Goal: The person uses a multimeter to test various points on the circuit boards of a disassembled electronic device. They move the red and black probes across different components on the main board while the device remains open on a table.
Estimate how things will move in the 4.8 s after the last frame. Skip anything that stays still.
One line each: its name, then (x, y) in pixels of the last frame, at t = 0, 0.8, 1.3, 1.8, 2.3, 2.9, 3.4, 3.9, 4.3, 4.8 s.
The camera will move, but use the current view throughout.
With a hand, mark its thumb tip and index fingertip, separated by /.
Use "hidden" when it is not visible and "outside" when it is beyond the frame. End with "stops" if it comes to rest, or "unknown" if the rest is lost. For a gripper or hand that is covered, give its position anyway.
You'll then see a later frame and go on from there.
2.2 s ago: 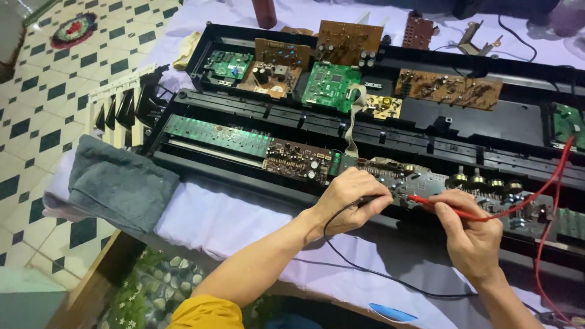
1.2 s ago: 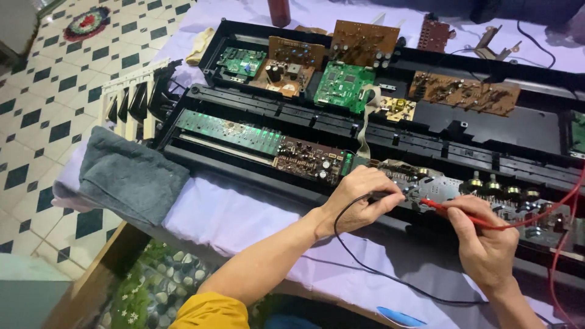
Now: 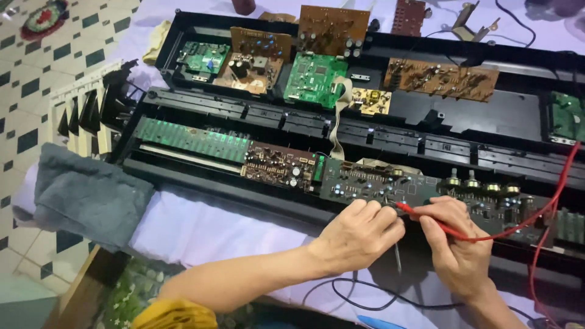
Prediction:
red multimeter probe: (428, 221) (434, 220) (443, 221) (440, 221) (431, 218) (424, 218) stops
black multimeter probe: (399, 212) hidden hidden hidden hidden (347, 181) (330, 171) (336, 179) (351, 184) (356, 186)
left hand: (390, 225)/(392, 225) (402, 232)/(399, 230) (402, 226)/(400, 227) (400, 226)/(397, 223) (396, 218)/(388, 215) (367, 181)/(364, 179) (354, 168)/(352, 176) (347, 186)/(356, 179) (347, 191)/(355, 180) (353, 188)/(354, 181)
right hand: (426, 217)/(415, 214) (429, 211)/(421, 210) (429, 212)/(427, 205) (435, 212)/(429, 211) (435, 214)/(429, 212) (423, 216)/(413, 210) stops

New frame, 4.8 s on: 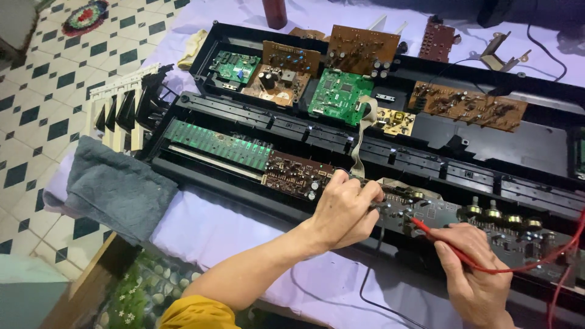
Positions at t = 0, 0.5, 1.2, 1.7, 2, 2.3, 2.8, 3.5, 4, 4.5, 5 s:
red multimeter probe: (442, 241) (424, 235) (440, 225) (442, 227) (446, 244) (440, 250) (440, 245) (439, 240) (438, 239) (433, 234) (435, 234)
black multimeter probe: (375, 205) (364, 213) (374, 231) (378, 224) (373, 223) (372, 228) (374, 224) (376, 222) stops
left hand: (372, 206)/(373, 200) (395, 224)/(386, 214) (405, 230)/(402, 234) (403, 225)/(398, 228) (396, 227)/(395, 225) (393, 225)/(393, 225) (394, 221)/(395, 220) (393, 220)/(398, 217) (392, 220)/(399, 216) stops
right hand: (442, 242)/(433, 238) (413, 233)/(414, 225) (429, 221)/(424, 218) (433, 223)/(426, 217) (434, 241)/(431, 231) (431, 248)/(429, 238) (430, 244)/(426, 231) (429, 242)/(425, 228) (430, 241)/(425, 227) (425, 238)/(420, 222) (427, 238)/(421, 223)

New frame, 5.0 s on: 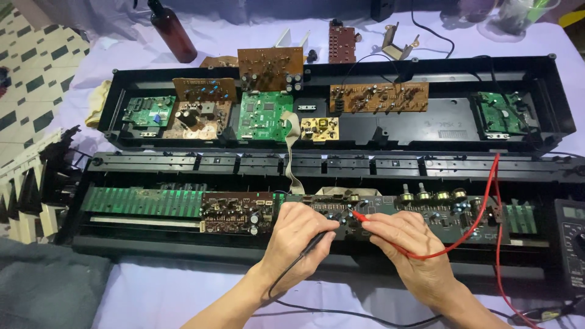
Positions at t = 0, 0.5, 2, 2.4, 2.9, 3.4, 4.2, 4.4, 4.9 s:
black multimeter probe: (316, 240) (315, 237) (314, 239) (309, 236) (308, 235) (305, 235) (305, 235) (306, 235) (310, 242)
left hand: (332, 231)/(336, 228) (331, 229)/(334, 225) (329, 227)/(331, 227) (325, 226)/(328, 225) (323, 225)/(325, 226) (319, 224)/(322, 226) (320, 224)/(323, 225) (322, 224)/(324, 226) (326, 226)/(324, 231)

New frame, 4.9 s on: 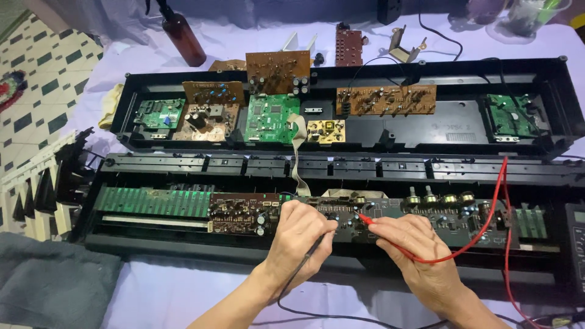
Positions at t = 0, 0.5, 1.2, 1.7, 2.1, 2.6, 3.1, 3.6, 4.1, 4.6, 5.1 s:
red multimeter probe: (388, 237) (387, 236) (387, 237) (388, 237) (388, 237) (393, 240) (390, 245) stops
black multimeter probe: (316, 243) (308, 235) (305, 232) (302, 231) (305, 232) (303, 239) (312, 244) stops
left hand: (333, 227)/(330, 232) (324, 225)/(326, 228) (320, 223)/(322, 226) (317, 222)/(319, 225) (321, 224)/(323, 227) (320, 231)/(322, 235) (328, 234)/(331, 238) (330, 237)/(334, 239) stops
right hand: (380, 243)/(372, 228) (381, 243)/(372, 228) (381, 244)/(373, 229) (382, 244)/(374, 229) (383, 244)/(373, 230) (387, 244)/(377, 230) (384, 248)/(374, 236) stops

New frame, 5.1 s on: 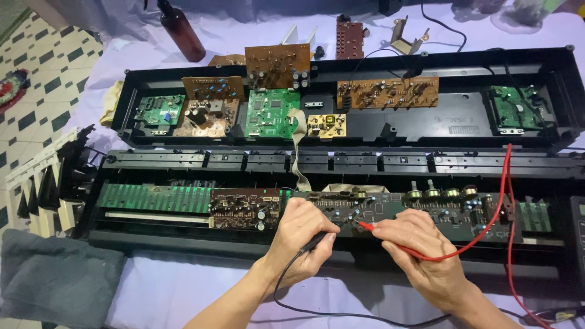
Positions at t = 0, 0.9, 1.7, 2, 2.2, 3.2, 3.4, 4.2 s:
red multimeter probe: (390, 240) (397, 240) (391, 240) (393, 240) (397, 240) (395, 239) (395, 239) (404, 236)
right hand: (386, 243)/(375, 234) (390, 241)/(380, 231) (385, 242)/(376, 233) (387, 240)/(376, 233) (391, 240)/(381, 232) (387, 240)/(378, 230) (387, 241)/(378, 230) (398, 233)/(386, 228)

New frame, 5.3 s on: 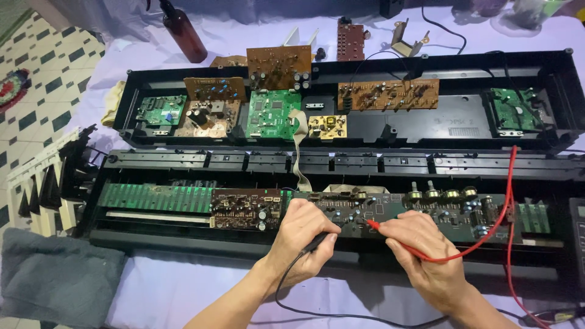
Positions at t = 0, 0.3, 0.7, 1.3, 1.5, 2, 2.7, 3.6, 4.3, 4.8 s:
red multimeter probe: (399, 241) (396, 242) (397, 242) (397, 241) (398, 241) (394, 245) (381, 244) stops
black multimeter probe: (316, 241) (317, 241) (317, 241) (317, 242) (316, 242) (310, 240) (311, 241) (296, 231) stops
left hand: (333, 232)/(335, 235) (332, 233)/(335, 235) (333, 233)/(335, 236) (333, 233)/(335, 236) (333, 233)/(335, 236) (327, 232)/(328, 238) (328, 233)/(329, 236) (312, 223)/(314, 229) (312, 225)/(312, 232) (310, 224)/(311, 233)
right hand: (390, 242)/(382, 231) (391, 243)/(382, 234) (390, 243)/(382, 234) (391, 241)/(382, 233) (390, 242)/(382, 232) (390, 245)/(383, 239) (376, 248)/(368, 237) (379, 247)/(372, 237) stops

